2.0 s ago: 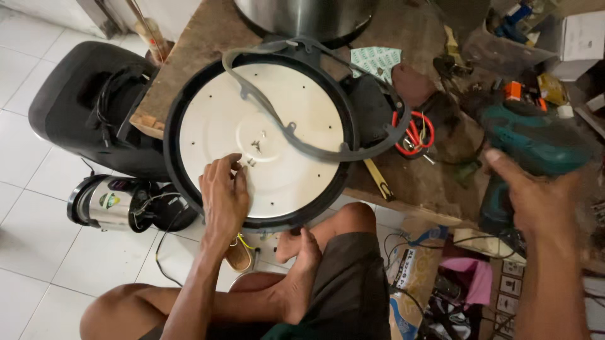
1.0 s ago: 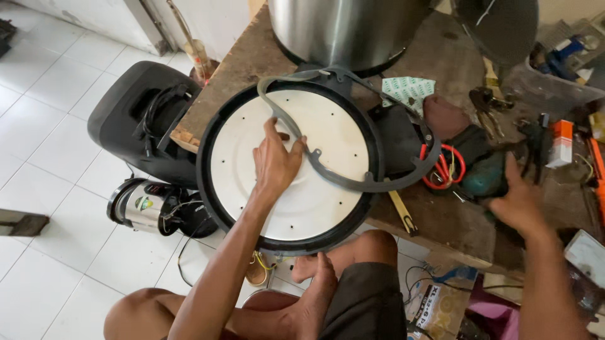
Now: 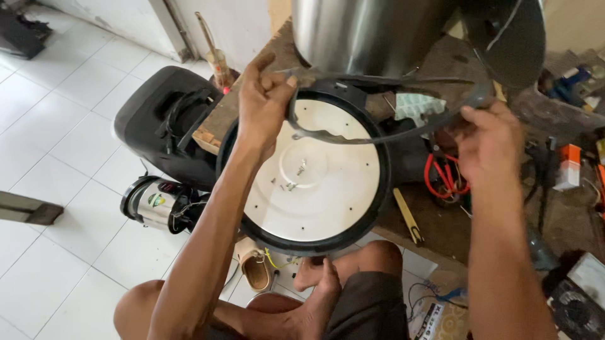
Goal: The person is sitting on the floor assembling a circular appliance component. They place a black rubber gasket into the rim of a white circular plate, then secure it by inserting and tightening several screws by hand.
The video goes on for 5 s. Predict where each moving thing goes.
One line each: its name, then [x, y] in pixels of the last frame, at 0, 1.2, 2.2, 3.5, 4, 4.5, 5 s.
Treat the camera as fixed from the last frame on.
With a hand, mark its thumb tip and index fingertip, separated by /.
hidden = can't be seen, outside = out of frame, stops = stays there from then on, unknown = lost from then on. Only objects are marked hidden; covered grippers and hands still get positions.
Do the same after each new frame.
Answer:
dark gray rubber gasket ring: [383, 106] [296, 175] [294, 162] [300, 168] [300, 162] [304, 172] [302, 170]
left hand: [292, 80]/[273, 56] [216, 186]/[216, 181] [216, 185]/[211, 164] [283, 239]/[292, 234] [290, 239]/[293, 232] [299, 258]/[299, 236] [275, 236]/[274, 220]
right hand: [465, 112]/[470, 98] [377, 193]/[399, 167] [313, 102]/[314, 91] [378, 127]/[380, 123] [372, 143]/[382, 130] [391, 149]/[396, 141] [379, 178]/[383, 166]

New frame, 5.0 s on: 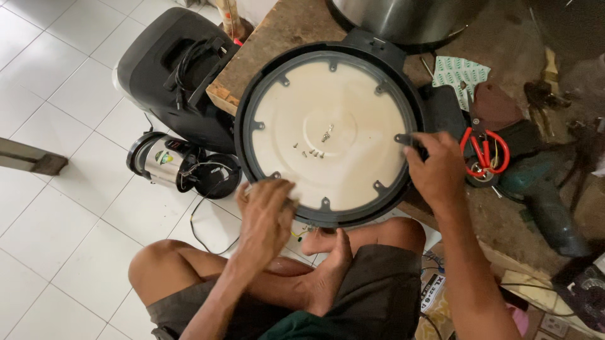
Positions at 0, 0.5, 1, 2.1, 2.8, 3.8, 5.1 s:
left hand: [295, 204]/[295, 187] [261, 170]/[251, 155] [267, 136]/[249, 129] [267, 134]/[243, 116] [260, 133]/[247, 123] [250, 125]/[241, 127] [239, 112]/[233, 105]
right hand: [408, 149]/[413, 136] [397, 142]/[409, 126] [397, 120]/[410, 106] [405, 101]/[411, 109] [331, 123]/[328, 117] [325, 131]/[332, 127] [329, 128]/[334, 125]

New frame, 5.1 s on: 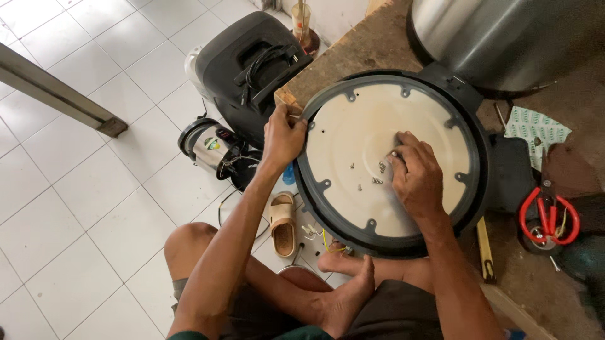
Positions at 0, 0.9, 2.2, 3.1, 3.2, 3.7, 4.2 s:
left hand: [303, 120]/[298, 113] [303, 154]/[300, 142] [304, 154]/[299, 144] [312, 151]/[301, 137] [311, 155]/[303, 143] stops
right hand: [389, 155]/[394, 153] [387, 153]/[394, 150] [384, 154]/[391, 152] [387, 157]/[395, 148] [396, 161]/[402, 152] [464, 190]/[481, 185] [468, 182]/[478, 179]

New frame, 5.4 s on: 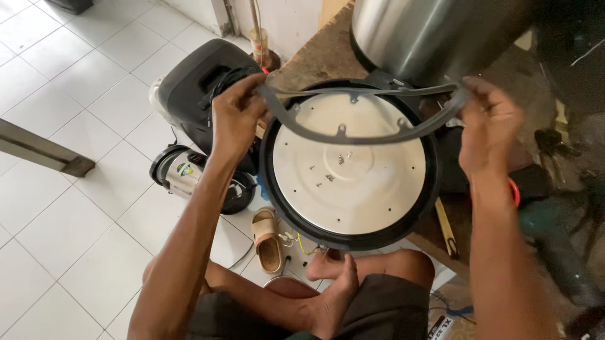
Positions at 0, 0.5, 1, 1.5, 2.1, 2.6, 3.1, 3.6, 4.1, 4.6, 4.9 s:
dark gray rubber gasket ring: [361, 113] [386, 67] [401, 142] [385, 152] [396, 164] [369, 151] [355, 162] [360, 159] [355, 158] [348, 153] [351, 153]
left hand: [267, 96]/[266, 78] [253, 33]/[261, 41] [256, 86]/[256, 105] [247, 111]/[254, 121] [254, 121]/[270, 114] [263, 122]/[259, 101] [268, 131]/[263, 119] [260, 118]/[267, 116] [272, 128]/[268, 122] [270, 124]/[267, 122] [275, 124]/[271, 123]
right hand: [459, 93]/[462, 80] [506, 31]/[506, 27] [516, 85]/[518, 89] [499, 124]/[513, 140] [508, 124]/[515, 137] [467, 128]/[468, 127] [434, 142]/[441, 140] [448, 133]/[453, 128] [429, 141]/[451, 119] [384, 109]/[385, 98] [384, 90]/[389, 84]

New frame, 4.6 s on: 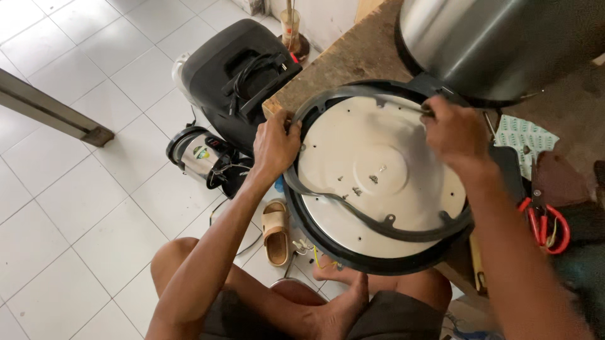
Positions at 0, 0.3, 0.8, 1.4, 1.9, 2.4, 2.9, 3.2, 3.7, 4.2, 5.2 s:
dark gray rubber gasket ring: [378, 162] [381, 163] [379, 162] [385, 166] [384, 172] [386, 169] [389, 167] [389, 167] [385, 169] [388, 170] [380, 174]
left hand: [297, 122]/[294, 119] [304, 123]/[299, 121] [302, 143]/[293, 133] [313, 166]/[307, 148] [309, 195]/[304, 176] [302, 186]/[291, 162] [294, 165]/[285, 149] [294, 174]/[290, 159] [304, 196]/[315, 179] [328, 231]/[336, 232] [386, 276]/[376, 274]
right hand: [425, 118]/[428, 106] [427, 96]/[434, 89] [441, 146]/[449, 141] [418, 174]/[425, 167] [379, 168]/[382, 164] [381, 172]/[384, 168] [385, 173]/[388, 170] [385, 170]/[389, 168] [384, 169]/[387, 166] [387, 170]/[390, 166] [389, 168]/[393, 164]

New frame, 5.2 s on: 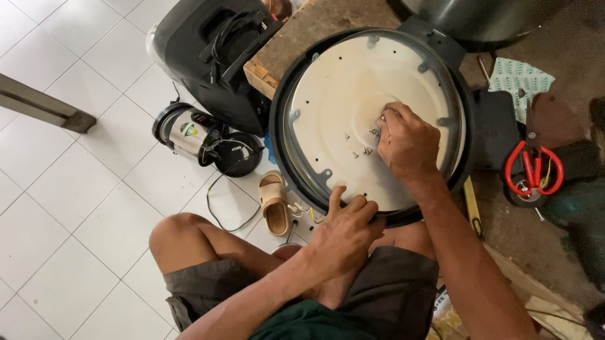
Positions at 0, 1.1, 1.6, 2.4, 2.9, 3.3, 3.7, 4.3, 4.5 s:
left hand: [382, 229]/[372, 227] [326, 205]/[319, 191] [331, 205]/[318, 193] [361, 232]/[370, 220] [384, 233]/[391, 218] [409, 241]/[411, 219] [297, 150]/[287, 136] [305, 133]/[310, 133] [304, 135]/[308, 137]

